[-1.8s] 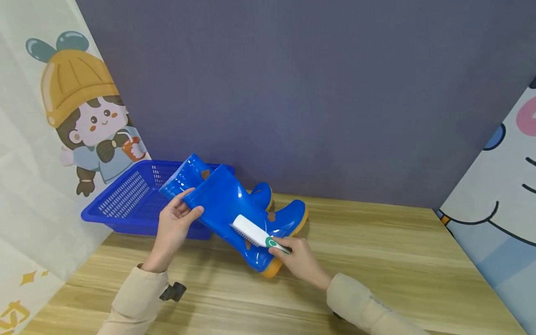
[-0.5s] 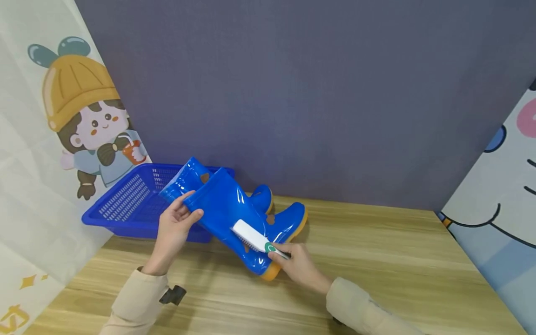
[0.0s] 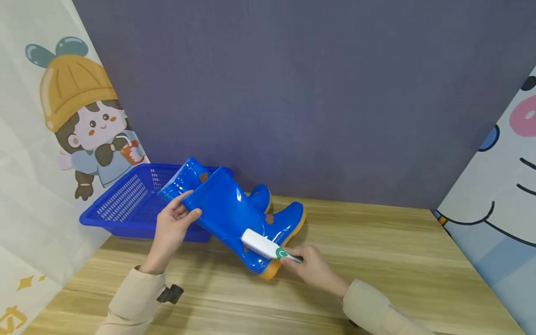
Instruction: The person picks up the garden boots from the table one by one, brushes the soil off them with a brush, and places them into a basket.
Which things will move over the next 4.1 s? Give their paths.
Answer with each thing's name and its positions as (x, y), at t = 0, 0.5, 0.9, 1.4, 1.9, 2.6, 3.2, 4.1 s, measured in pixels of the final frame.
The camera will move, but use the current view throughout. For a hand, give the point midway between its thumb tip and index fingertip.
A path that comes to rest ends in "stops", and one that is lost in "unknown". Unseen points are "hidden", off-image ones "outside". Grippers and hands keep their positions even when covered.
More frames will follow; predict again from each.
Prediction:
white brush with green handle: (269, 248) (279, 237) (254, 230) (258, 243) (271, 232) (256, 241) (270, 245) (260, 251)
right hand: (281, 259) (291, 251) (266, 242) (269, 256) (281, 247) (266, 254) (281, 258) (271, 266)

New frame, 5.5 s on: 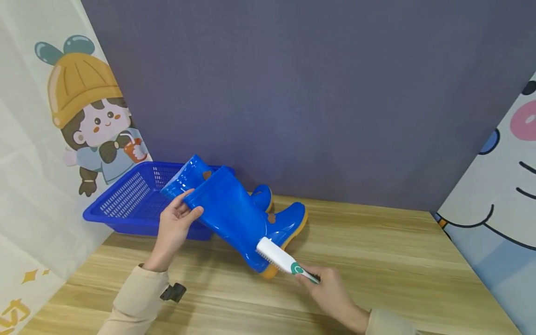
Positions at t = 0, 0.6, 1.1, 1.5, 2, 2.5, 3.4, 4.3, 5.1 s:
blue rubber boot with yellow sole: (244, 222) (243, 222) (243, 222) (243, 222) (243, 222) (243, 222) (242, 222) (260, 219) (319, 200)
white brush with green handle: (285, 261) (293, 260) (283, 248) (309, 248) (302, 251) (300, 252) (314, 239) (305, 218) (372, 224)
left hand: (198, 197) (198, 198) (198, 199) (198, 198) (197, 197) (197, 197) (197, 198) (230, 184) (305, 142)
right hand: (297, 274) (305, 272) (298, 261) (320, 261) (313, 265) (312, 265) (326, 255) (316, 231) (382, 237)

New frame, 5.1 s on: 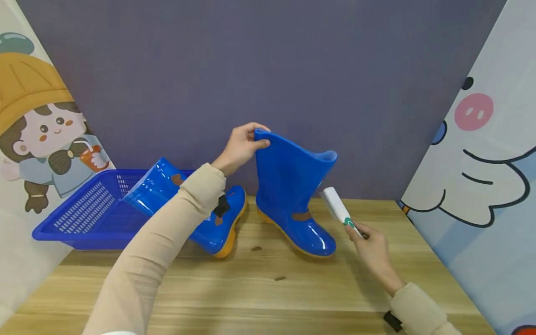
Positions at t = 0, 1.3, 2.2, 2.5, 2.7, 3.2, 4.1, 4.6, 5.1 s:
blue rubber boot with yellow sole: (290, 194) (279, 205) (278, 197) stops
white brush with green handle: (343, 213) (322, 216) (317, 219) (317, 221) (314, 219) (297, 207) (306, 226) stops
left hand: (272, 137) (290, 158) (285, 155) (278, 156) (273, 157) stops
right hand: (353, 225) (333, 229) (326, 232) (327, 234) (324, 231) (303, 223) (315, 242) (311, 239) (317, 237)

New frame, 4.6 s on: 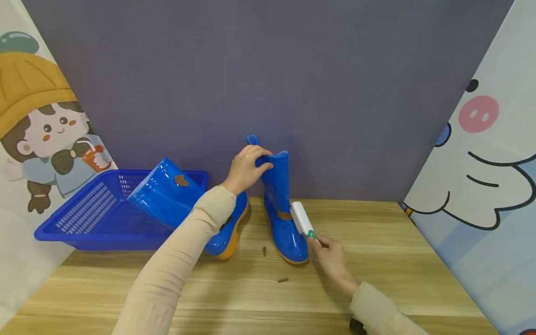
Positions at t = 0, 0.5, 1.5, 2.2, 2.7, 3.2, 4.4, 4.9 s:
white brush with green handle: (306, 224) (309, 227) (291, 223) (285, 219) (281, 228) (280, 218) (282, 224) (290, 235)
right hand: (314, 241) (320, 239) (308, 229) (302, 226) (298, 234) (297, 228) (297, 236) (303, 246)

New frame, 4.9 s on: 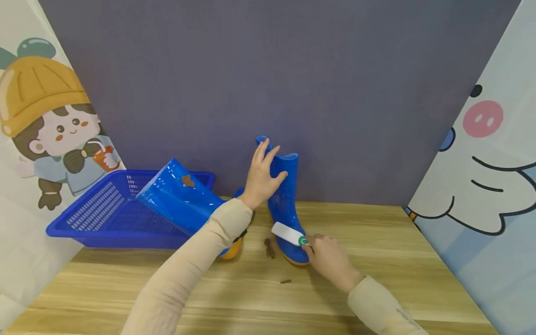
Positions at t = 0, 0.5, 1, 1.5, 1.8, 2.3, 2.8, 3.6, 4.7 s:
blue rubber boot with yellow sole: (285, 202) (289, 203) (308, 205) (333, 194) (338, 197) (331, 199) (328, 200) (316, 204) (314, 207)
white brush with green handle: (293, 236) (311, 233) (328, 225) (347, 224) (343, 226) (341, 232) (337, 231) (325, 223) (324, 197)
left hand: (286, 160) (301, 158) (314, 159) (335, 151) (333, 158) (328, 158) (315, 156) (301, 159) (300, 165)
right hand: (306, 247) (325, 244) (343, 236) (365, 236) (360, 240) (358, 245) (354, 244) (343, 232) (343, 200)

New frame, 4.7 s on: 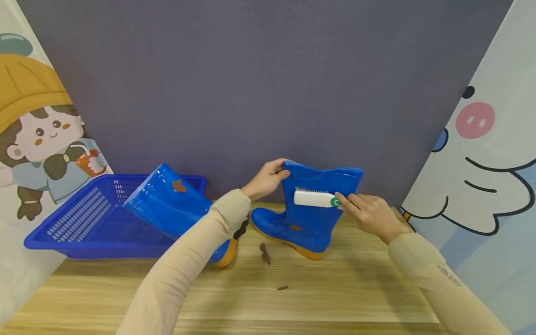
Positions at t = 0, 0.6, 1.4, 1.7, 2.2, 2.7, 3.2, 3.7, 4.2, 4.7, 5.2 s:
white brush with green handle: (321, 200) (321, 214) (324, 205) (323, 209) (320, 224) (320, 191) (319, 202) (319, 214) (318, 219) (324, 189) (319, 218)
right hand: (341, 203) (340, 218) (345, 210) (344, 216) (340, 227) (340, 199) (339, 210) (339, 220) (338, 225) (343, 200) (340, 227)

